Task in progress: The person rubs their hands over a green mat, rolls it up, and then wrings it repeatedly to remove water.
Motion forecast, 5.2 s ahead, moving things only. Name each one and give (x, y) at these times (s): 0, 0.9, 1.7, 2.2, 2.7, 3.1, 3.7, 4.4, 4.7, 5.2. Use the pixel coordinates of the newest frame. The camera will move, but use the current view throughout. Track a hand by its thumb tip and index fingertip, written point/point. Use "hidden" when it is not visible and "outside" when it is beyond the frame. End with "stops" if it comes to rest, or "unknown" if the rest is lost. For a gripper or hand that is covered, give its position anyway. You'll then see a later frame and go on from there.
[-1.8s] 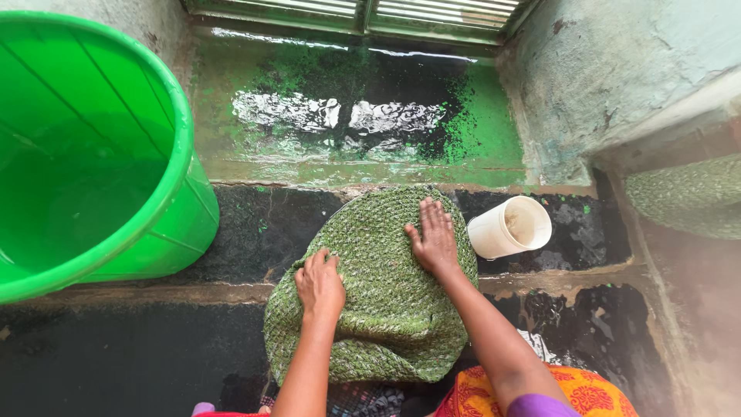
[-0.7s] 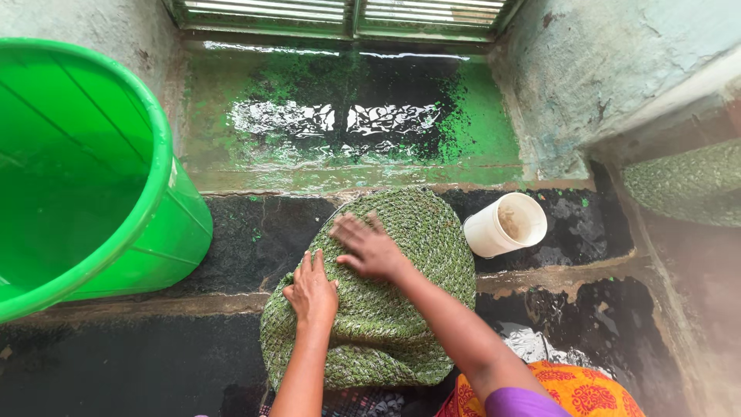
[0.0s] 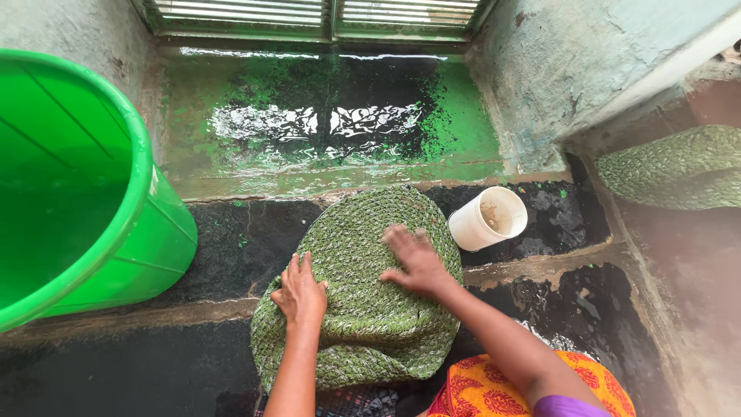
green woven oval mat: (360, 287) (360, 287) (360, 287) (360, 287) (360, 287) (360, 287) (360, 287) (358, 295) (340, 315) (333, 283)
left hand: (325, 288)/(305, 253) (326, 287)/(303, 251) (322, 285)/(307, 248) (327, 286)/(304, 255) (327, 286)/(305, 255) (328, 286)/(305, 256) (327, 284)/(304, 255) (357, 251)/(327, 249) (333, 244)/(348, 248) (283, 240)/(307, 218)
right hand: (386, 270)/(391, 230) (309, 268)/(303, 241) (355, 217)/(372, 190) (359, 219)/(372, 191) (314, 256)/(317, 222) (382, 203)/(402, 179) (367, 244)/(378, 211) (390, 233)/(395, 222) (347, 300)/(345, 278) (406, 271)/(387, 254)

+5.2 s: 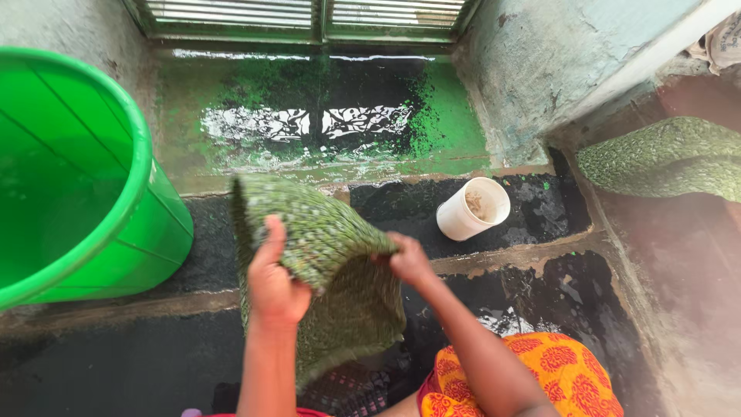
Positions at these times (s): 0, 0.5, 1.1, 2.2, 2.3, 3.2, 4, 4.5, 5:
green woven oval mat: (321, 269) (305, 208) (328, 252) (328, 252) (328, 252) (328, 252) (328, 252) (350, 239) (361, 237)
left hand: (269, 221)/(292, 202) (216, 235)/(222, 202) (305, 269)/(280, 249) (312, 248)/(313, 236) (311, 248)/(311, 236) (277, 252)/(272, 241) (283, 251)/(251, 250) (314, 269)/(279, 243) (291, 240)/(311, 262)
right hand: (392, 259)/(374, 243) (421, 218)/(410, 187) (482, 196)/(474, 191) (468, 177)/(466, 179) (484, 159)/(481, 165) (267, 261)/(256, 229) (349, 222)/(366, 193) (322, 320)/(327, 244) (346, 298)/(341, 277)

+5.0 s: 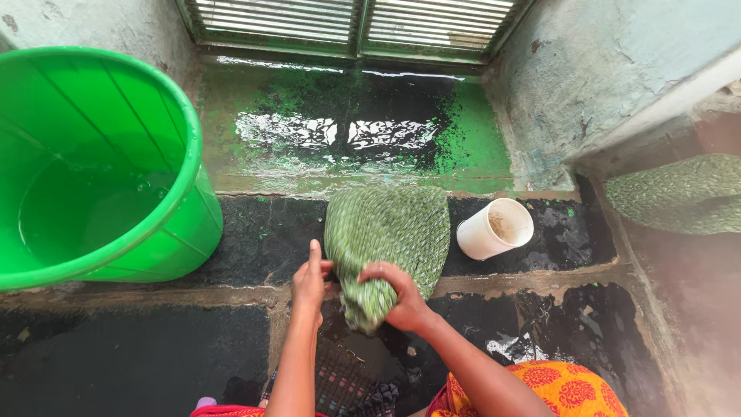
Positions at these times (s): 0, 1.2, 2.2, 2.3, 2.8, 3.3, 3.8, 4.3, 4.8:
green woven oval mat: (384, 246) (370, 244) (381, 256) (381, 250) (384, 245) (381, 244) (379, 252) (325, 224) (302, 227)
left hand: (315, 243)/(331, 267) (340, 273)/(318, 252) (354, 269)/(350, 274) (376, 289)/(369, 289) (375, 306)/(376, 297) (372, 301)/(373, 294) (364, 259)/(343, 243) (325, 231)/(300, 225) (278, 230)/(291, 230)
right hand: (366, 304)/(364, 282) (458, 287)/(423, 274) (383, 204)/(375, 209) (344, 251)/(339, 244) (311, 233)/(329, 200) (310, 245)/(312, 214) (404, 288)/(428, 240) (329, 216)/(324, 191) (501, 337)/(516, 276)

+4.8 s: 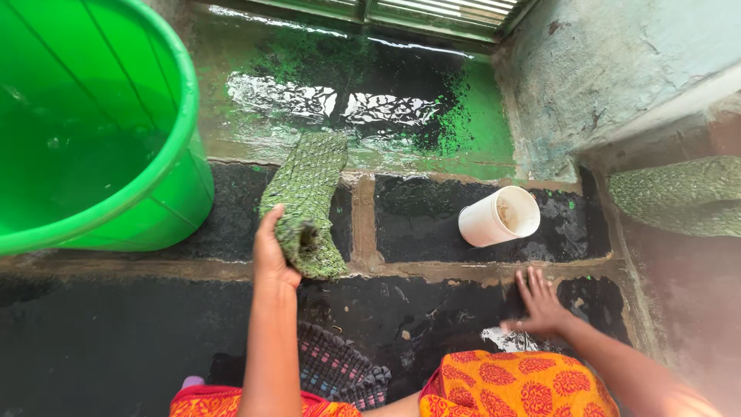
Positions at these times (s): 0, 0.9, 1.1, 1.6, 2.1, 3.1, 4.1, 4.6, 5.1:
green woven oval mat: (304, 204) (301, 195) (300, 197) (304, 197) (308, 199) (339, 199) stops
left hand: (280, 206)/(292, 207) (252, 202)/(269, 191) (255, 204)/(272, 195) (257, 205)/(274, 194) (270, 206)/(283, 200) (314, 204)/(298, 182) unknown
right hand: (499, 327)/(520, 268) (338, 355)/(310, 338) (343, 367)/(306, 331) (341, 258)/(324, 234) (372, 187)/(386, 172) (404, 202)/(343, 191) (413, 201)/(348, 191) stops

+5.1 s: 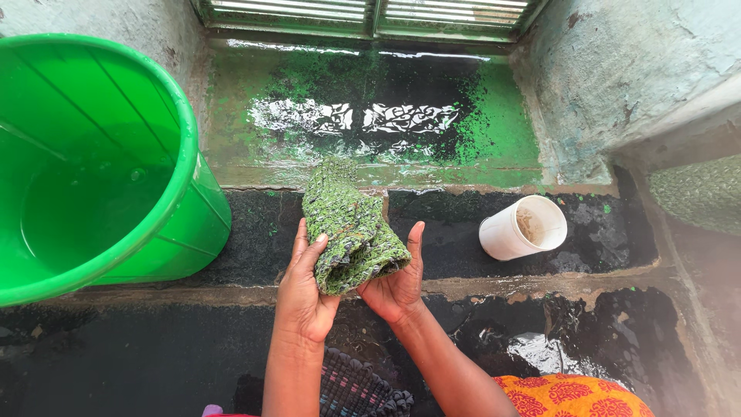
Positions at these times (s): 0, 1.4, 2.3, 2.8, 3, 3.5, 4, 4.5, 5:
green woven oval mat: (350, 227) (350, 228) (375, 217) (313, 214) (289, 238) (276, 232) (280, 228) (299, 227) (399, 233)
left hand: (321, 240)/(308, 215) (323, 241)/(310, 216) (383, 249)/(363, 214) (301, 251)/(299, 205) (237, 245)/(287, 218) (282, 253)/(297, 224) (273, 255)/(299, 209) (300, 254)/(315, 229) (399, 267)/(403, 260)
right hand: (424, 225)/(357, 216) (428, 224)/(360, 217) (442, 228)/(414, 213) (340, 226)/(326, 157) (289, 257)/(309, 178) (338, 298)/(350, 231) (361, 309)/(346, 271) (361, 203)/(341, 213) (449, 234)/(457, 189)

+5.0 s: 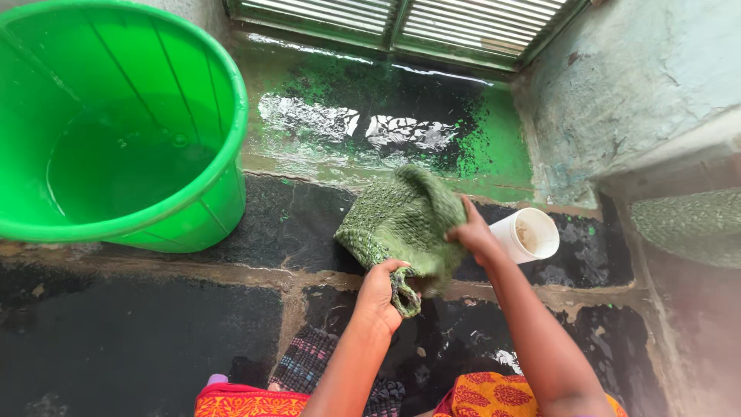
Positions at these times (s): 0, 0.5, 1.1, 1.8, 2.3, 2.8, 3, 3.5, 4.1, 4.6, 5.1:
green woven oval mat: (403, 232) (378, 258) (347, 243) (345, 256) (344, 249) (348, 251) (331, 250) (301, 247) (303, 230) (314, 228) (314, 233)
left hand: (403, 260)/(407, 255) (281, 248)/(293, 231) (232, 244)/(214, 270) (331, 303)/(338, 274) (346, 249)/(340, 232) (410, 259)/(418, 287) (368, 241)/(402, 234) (344, 223)/(366, 219) (382, 239)/(367, 221) (393, 263)/(369, 227) (394, 262)/(378, 233)
right hand: (447, 237)/(456, 197) (467, 279)/(474, 239) (432, 228)/(425, 210) (411, 273)/(390, 264) (400, 274)/(398, 239) (415, 252)/(422, 226) (393, 239)/(392, 221) (360, 239)/(359, 223) (364, 208)/(351, 210) (358, 237)/(348, 245) (367, 243)/(358, 251)

